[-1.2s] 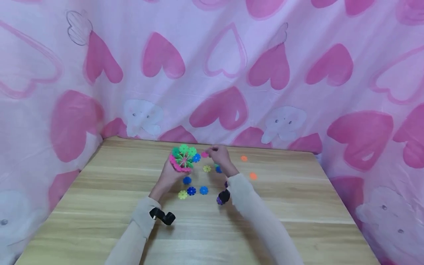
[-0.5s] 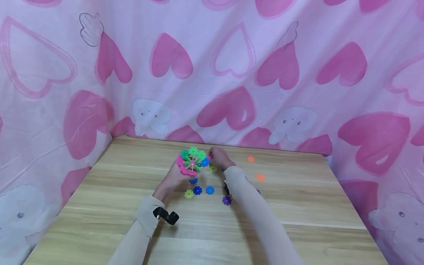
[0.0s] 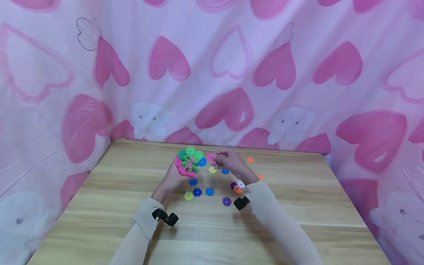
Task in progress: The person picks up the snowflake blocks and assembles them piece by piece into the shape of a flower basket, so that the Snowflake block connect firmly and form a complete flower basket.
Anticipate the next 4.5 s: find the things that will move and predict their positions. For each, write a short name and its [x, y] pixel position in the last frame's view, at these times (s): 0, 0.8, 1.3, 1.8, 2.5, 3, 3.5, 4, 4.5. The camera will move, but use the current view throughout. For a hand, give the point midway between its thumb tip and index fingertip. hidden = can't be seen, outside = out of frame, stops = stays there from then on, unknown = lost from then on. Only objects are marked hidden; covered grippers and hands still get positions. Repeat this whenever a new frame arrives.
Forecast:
multicolored snowflake block basket: [190, 161] [196, 162] [197, 163] [193, 158] [201, 163] [204, 165] [206, 170] stops
pink snowflake block: [211, 158] [207, 173] [205, 172] hidden hidden hidden hidden hidden hidden
left hand: [193, 163] [198, 163] [198, 163] [194, 160] [198, 159] [199, 161] [203, 167] [204, 168] [207, 170]
right hand: [211, 159] [208, 173] [207, 172] [211, 158] [203, 168] [209, 166] [212, 163] stops

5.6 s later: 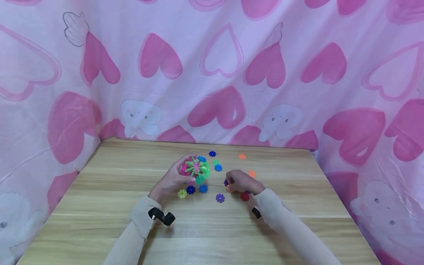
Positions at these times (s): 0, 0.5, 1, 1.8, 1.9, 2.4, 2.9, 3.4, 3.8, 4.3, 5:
multicolored snowflake block basket: [196, 169] [197, 163] [200, 163] [200, 162] [200, 163] [195, 163] [198, 166] [198, 166] [200, 168] [202, 169] [202, 162]
orange snowflake block: [229, 188] [214, 171] [209, 174] [205, 171] [205, 172] [200, 170] [200, 174] [198, 175] [200, 178] [202, 179] [201, 170]
orange snowflake block: [252, 174] [252, 174] [252, 174] [252, 174] [252, 174] [252, 174] [251, 173] [238, 165] [213, 176] [213, 178] [208, 171]
left hand: [196, 167] [197, 163] [201, 163] [199, 159] [199, 160] [199, 163] [198, 166] [198, 168] [200, 169] [202, 169] [199, 162]
right hand: [228, 189] [213, 173] [210, 175] [207, 171] [207, 171] [213, 161] [253, 174] [239, 168] [215, 177] [213, 178] [210, 171]

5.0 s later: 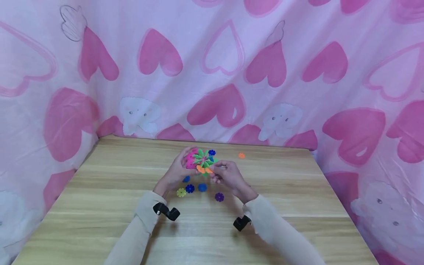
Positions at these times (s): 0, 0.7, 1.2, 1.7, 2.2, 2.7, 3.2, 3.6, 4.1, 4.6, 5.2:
orange snowflake block: [201, 169] [188, 164] [185, 166] [184, 168] [185, 166] [189, 166] [191, 167] [194, 167] [187, 161] [191, 165] [188, 154]
orange snowflake block: [208, 171] [197, 166] [195, 169] [194, 170] [194, 171] [197, 172] [199, 173] [201, 172] [195, 167] [198, 172] [192, 162]
orange snowflake block: [242, 156] [242, 156] [232, 160] [222, 164] [211, 168] [209, 173] [210, 174] [210, 173] [205, 168] [208, 175] [199, 166]
right hand: [210, 170] [207, 161] [238, 152] [236, 160] [211, 169] [209, 174] [210, 173] [210, 172] [209, 160] stops

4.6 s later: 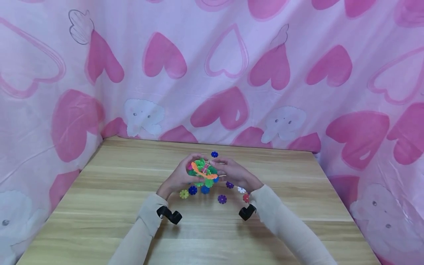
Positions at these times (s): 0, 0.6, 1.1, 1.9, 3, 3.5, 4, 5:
multicolored snowflake block basket: [202, 171] [202, 164] [192, 162] [189, 165] [197, 167] [197, 166] [197, 166] [182, 158]
orange snowflake block: [195, 166] [192, 156] [182, 154] [178, 157] [188, 160] [186, 160] [187, 160] [169, 153]
orange snowflake block: [201, 174] [196, 163] [184, 162] [181, 165] [192, 171] [191, 171] [192, 170] [173, 162]
orange snowflake block: [211, 177] [203, 168] [192, 166] [190, 170] [199, 177] [201, 176] [201, 175] [182, 165]
light blue snowflake block: [205, 190] [205, 190] [205, 190] [205, 191] [209, 174] [209, 172] [211, 172] [193, 162]
left hand: [206, 168] [200, 158] [195, 159] [192, 165] [200, 167] [200, 165] [200, 165] [184, 158]

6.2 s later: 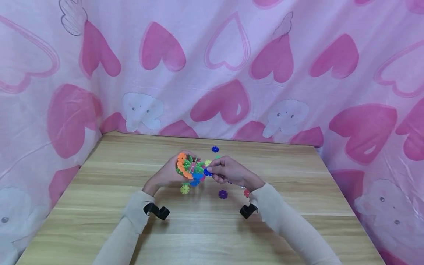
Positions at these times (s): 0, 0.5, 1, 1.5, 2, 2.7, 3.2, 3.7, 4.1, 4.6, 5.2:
multicolored snowflake block basket: [191, 169] [192, 169] [194, 169] [196, 168] [195, 158] [193, 161] [194, 163] [198, 164] stops
orange snowflake block: [182, 157] [184, 157] [186, 156] [187, 156] [189, 147] [187, 150] [189, 152] [194, 153] stops
orange snowflake block: [181, 166] [183, 167] [186, 166] [186, 165] [184, 154] [181, 158] [183, 159] [188, 160] stops
orange snowflake block: [187, 175] [190, 176] [192, 175] [193, 174] [186, 164] [183, 166] [185, 168] [189, 169] stops
light blue snowflake block: [198, 177] [199, 177] [202, 176] [203, 177] [195, 168] [192, 170] [193, 172] [197, 175] stops
light blue snowflake block: hidden hidden hidden hidden hidden [221, 164] [217, 159] [213, 168] stops
left hand: [195, 169] [196, 169] [198, 170] [200, 169] [198, 159] [195, 160] [198, 163] [203, 167] [201, 162] stops
right hand: [208, 173] [210, 174] [210, 172] [210, 170] [206, 166] [222, 159] [219, 162] [215, 169] stops

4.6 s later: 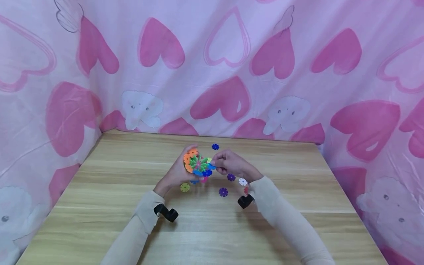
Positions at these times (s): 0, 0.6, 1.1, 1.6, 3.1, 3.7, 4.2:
orange snowflake block: [187, 158] [187, 159] [185, 157] [185, 158] [182, 151] stops
orange snowflake block: [189, 168] [190, 169] [188, 166] [188, 168] [178, 157] stops
dark blue snowflake block: [207, 173] [208, 174] [207, 171] [206, 173] [192, 169] stops
light blue snowflake block: [211, 167] [211, 168] [210, 166] [210, 168] [201, 167] stops
left hand: [201, 162] [201, 162] [199, 160] [199, 161] [192, 157] [195, 162] [194, 161]
right hand: [212, 167] [212, 167] [210, 164] [210, 166] [218, 148] [215, 150] [210, 152]

